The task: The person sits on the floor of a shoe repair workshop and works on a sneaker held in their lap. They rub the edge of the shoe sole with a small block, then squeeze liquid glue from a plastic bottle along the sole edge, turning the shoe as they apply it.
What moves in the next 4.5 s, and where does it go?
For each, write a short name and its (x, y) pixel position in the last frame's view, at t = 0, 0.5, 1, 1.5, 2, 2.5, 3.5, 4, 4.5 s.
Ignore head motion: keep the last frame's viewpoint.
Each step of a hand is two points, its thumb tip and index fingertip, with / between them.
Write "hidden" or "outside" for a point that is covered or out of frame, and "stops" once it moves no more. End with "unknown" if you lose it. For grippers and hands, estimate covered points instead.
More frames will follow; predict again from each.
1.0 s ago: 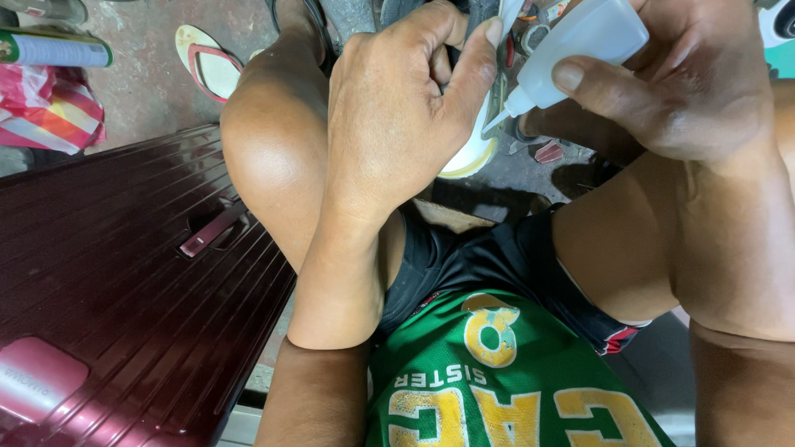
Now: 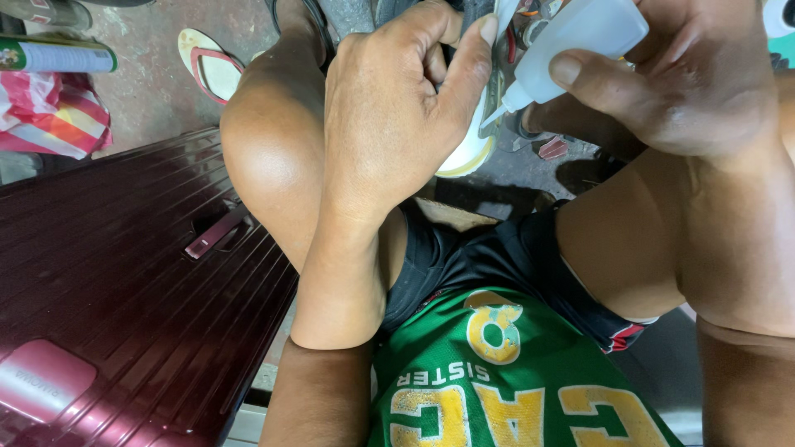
black and white sneaker with grey sole: (478, 75) (492, 77) outside outside outside outside outside outside outside
translucent plastic glue bottle: (574, 50) (587, 36) outside outside outside outside outside outside outside
left hand: (484, 36)/(441, 81) (495, 41)/(447, 82) outside outside outside outside/(453, 15) (530, 0)/outside outside outside
right hand: (568, 71)/(558, 11) (591, 53)/(592, 25) outside outside outside outside outside (552, 10)/(597, 3) (553, 3)/(576, 8)

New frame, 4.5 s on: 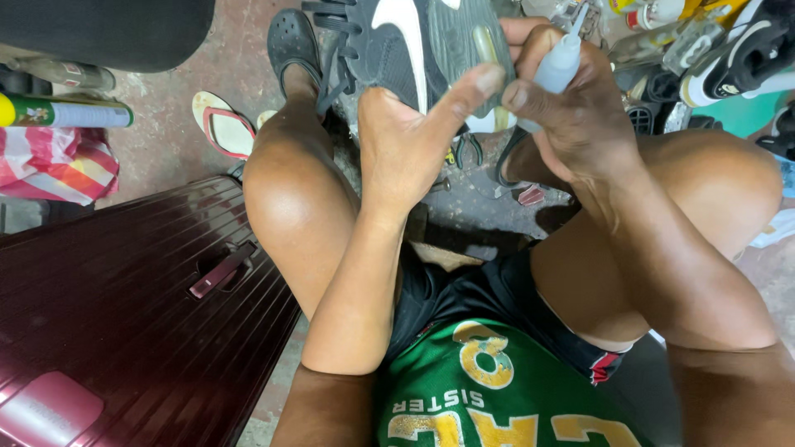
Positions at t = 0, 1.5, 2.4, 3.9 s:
black and white sneaker with grey sole: (429, 43) (418, 39) outside (393, 6)
translucent plastic glue bottle: (553, 75) (578, 55) (629, 41) (587, 53)
left hand: (483, 73)/(479, 58) (454, 60)/(451, 39) (455, 63)/(436, 40) (488, 74)/(454, 48)
right hand: (505, 100)/(524, 100) (525, 73)/(543, 74) (648, 52)/(639, 13) (564, 66)/(600, 17)

